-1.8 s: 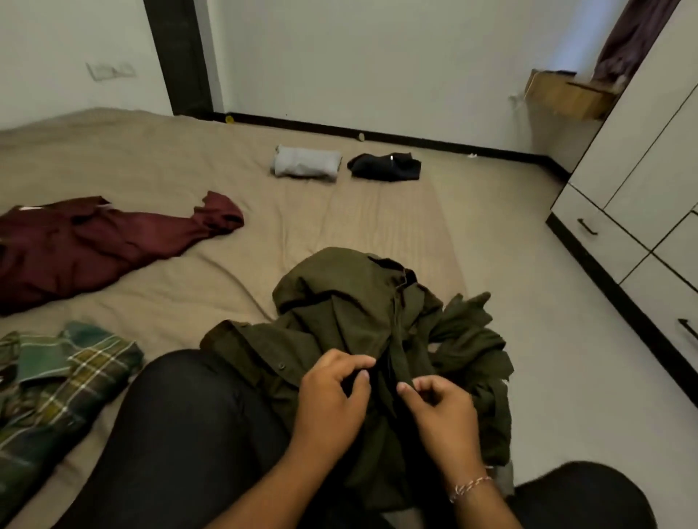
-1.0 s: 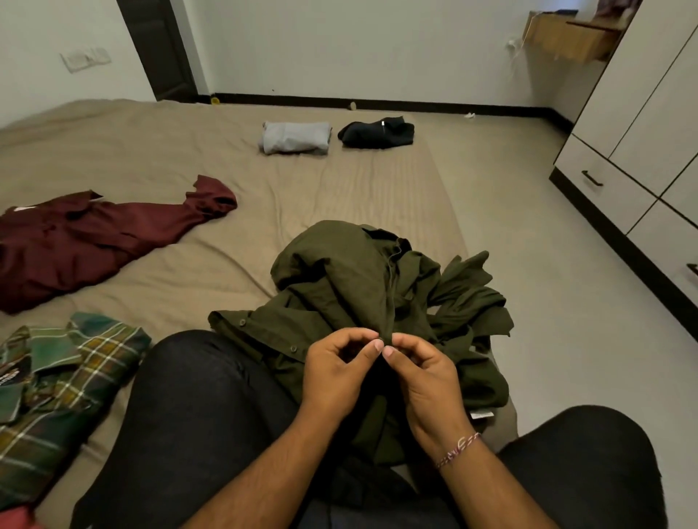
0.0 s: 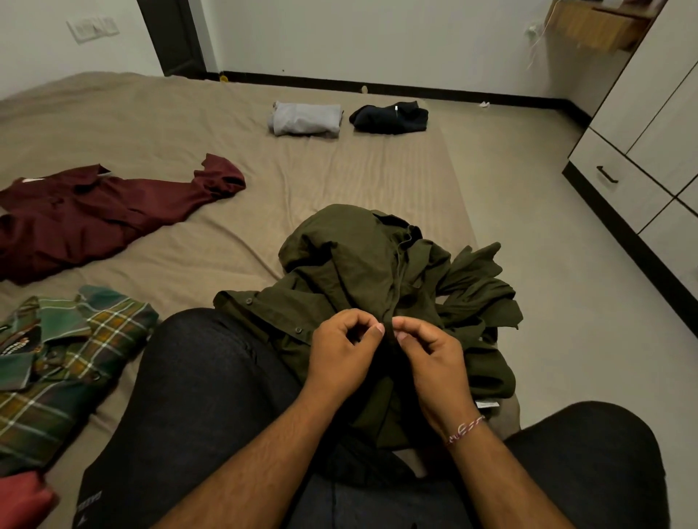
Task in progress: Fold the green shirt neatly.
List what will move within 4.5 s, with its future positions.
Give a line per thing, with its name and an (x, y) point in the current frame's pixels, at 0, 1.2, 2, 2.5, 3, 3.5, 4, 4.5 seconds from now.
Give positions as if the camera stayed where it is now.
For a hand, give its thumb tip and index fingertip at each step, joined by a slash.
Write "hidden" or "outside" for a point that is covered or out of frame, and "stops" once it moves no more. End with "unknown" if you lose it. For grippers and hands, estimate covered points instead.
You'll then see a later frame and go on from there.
left hand: (378, 325)/(380, 330) (377, 324)/(386, 333) (338, 326)/(332, 320) (323, 320)/(336, 310) (357, 341)/(359, 319) (376, 359)/(381, 339) (375, 358)/(376, 340) (374, 351)/(377, 340)
right hand: (400, 334)/(393, 320) (388, 331)/(386, 319) (408, 355)/(405, 352) (424, 340)/(422, 347) (420, 356)/(418, 329) (403, 354)/(423, 337) (390, 360)/(413, 329) (392, 356)/(407, 325)

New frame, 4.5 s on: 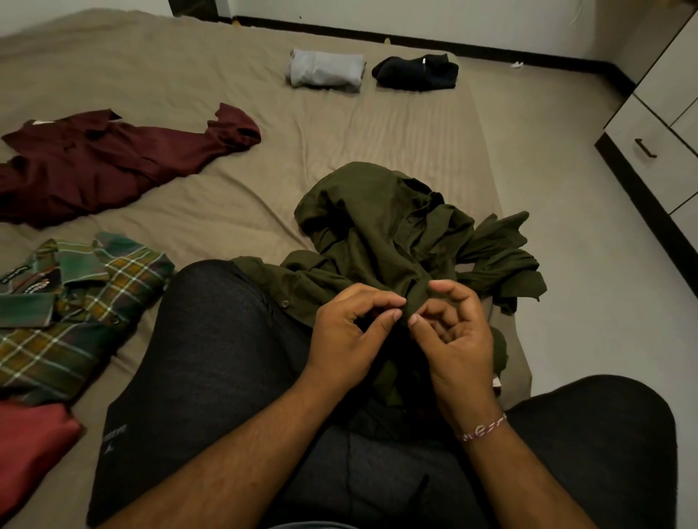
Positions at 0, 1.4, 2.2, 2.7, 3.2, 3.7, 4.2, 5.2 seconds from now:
olive green button-up shirt: (398, 264) (396, 266) (397, 265) (403, 280) outside (417, 161) (411, 228) (409, 230)
left hand: (394, 311)/(398, 300) (383, 311)/(392, 324) (386, 339)/(404, 290) (347, 201)/(358, 195) outside (376, 187)/(390, 175) (385, 286)/(383, 270) (396, 287)/(400, 288)
right hand: (412, 317)/(431, 287) (392, 326)/(400, 284) (412, 317)/(410, 303) (466, 237)/(464, 243) outside (461, 212)/(473, 213) (410, 306)/(416, 300) (407, 298)/(406, 292)

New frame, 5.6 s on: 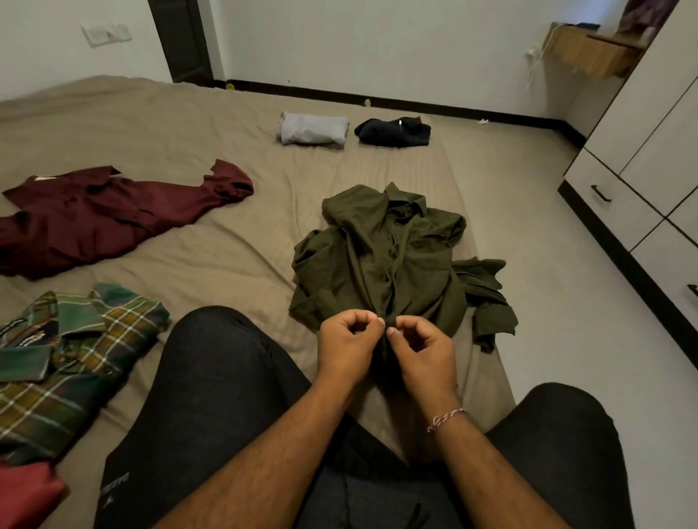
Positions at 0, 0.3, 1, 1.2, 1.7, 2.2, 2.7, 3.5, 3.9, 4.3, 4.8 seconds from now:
left hand: (380, 320)/(382, 325) (372, 323)/(374, 329) (375, 324)/(377, 330) (375, 324)/(379, 330) (379, 324)/(381, 334) (400, 353)/(396, 324) (385, 319)/(384, 326) (349, 306)/(360, 299) (365, 335)/(373, 322) (371, 344)/(374, 333) (374, 341)/(376, 336)
right hand: (390, 331)/(392, 325) (383, 335)/(384, 326) (389, 333)/(389, 324) (395, 331)/(388, 324) (381, 337)/(380, 325) (409, 318)/(400, 317) (396, 331)/(392, 334) (433, 323)/(425, 325) (409, 352)/(399, 343) (395, 350)/(393, 337) (389, 348)/(393, 340)

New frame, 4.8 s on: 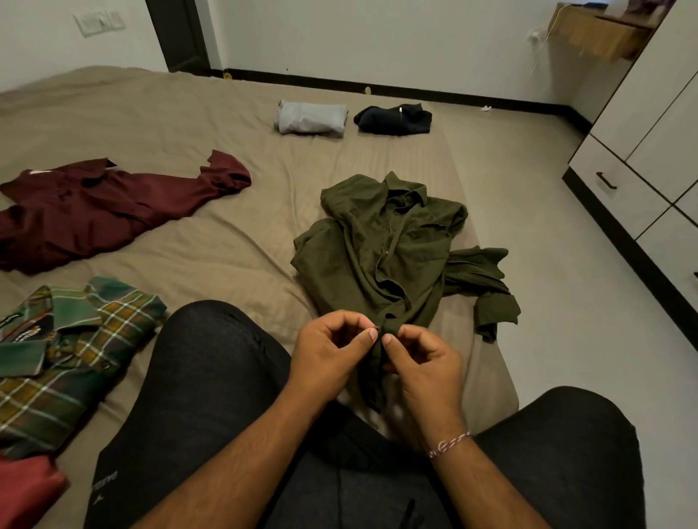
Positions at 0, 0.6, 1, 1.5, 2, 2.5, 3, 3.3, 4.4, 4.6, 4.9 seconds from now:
olive green button-up shirt: (387, 264) (386, 264) (385, 264) (385, 265) (383, 266) (384, 266) (386, 274) (392, 264) (326, 253) (326, 246) (313, 255)
left hand: (373, 334)/(374, 329) (371, 335)/(374, 330) (368, 329)/(373, 332) (365, 331)/(373, 334) (364, 332)/(371, 334) (368, 329)/(379, 336) (389, 369)/(376, 373) (389, 303)/(390, 301) unknown
right hand: (388, 341)/(392, 333) (395, 342)/(391, 328) (380, 339)/(379, 325) (374, 339)/(371, 327) (366, 344)/(364, 331) (373, 334)/(372, 327) (408, 287)/(426, 273) (415, 280)/(425, 267) (361, 299)/(359, 284) (352, 320)/(355, 286) (405, 273)/(397, 267)

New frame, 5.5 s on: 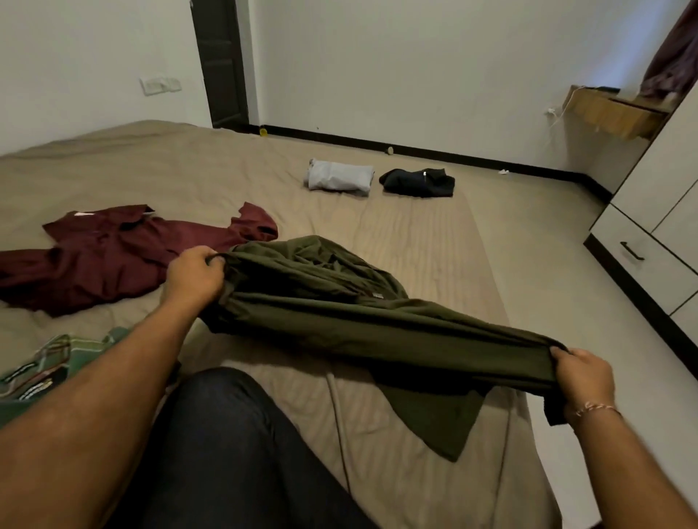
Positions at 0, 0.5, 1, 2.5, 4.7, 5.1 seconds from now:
olive green button-up shirt: (365, 316) (353, 326) (359, 323) (356, 362) (405, 345) (423, 67)
left hand: (217, 257)/(219, 264) (293, 375)/(304, 329) (271, 299)/(276, 299) (254, 399)/(267, 395) unknown
right hand: (552, 352)/(549, 366) (416, 351)/(412, 335) (474, 334)/(467, 351) (454, 390)/(474, 367) (406, 346)/(404, 346) (529, 64)/(535, 58)

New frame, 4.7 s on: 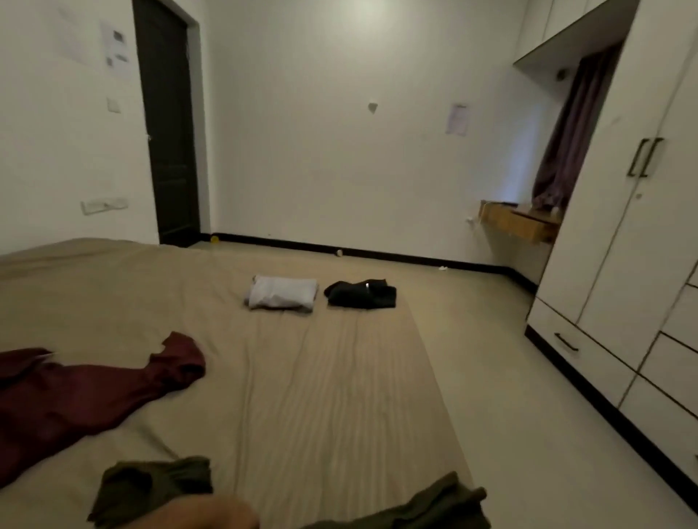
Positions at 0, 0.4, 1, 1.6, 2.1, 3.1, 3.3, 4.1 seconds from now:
olive green button-up shirt: (349, 524) (341, 221) (271, 404) (277, 497) (283, 486) (290, 442) (286, 442) (273, 437)
right hand: (350, 526)/(349, 524) (431, 218)/(436, 214) (453, 455)/(442, 439) outside outside (443, 469)/(435, 473) (424, 464)/(428, 433) (457, 528)/(409, 489)

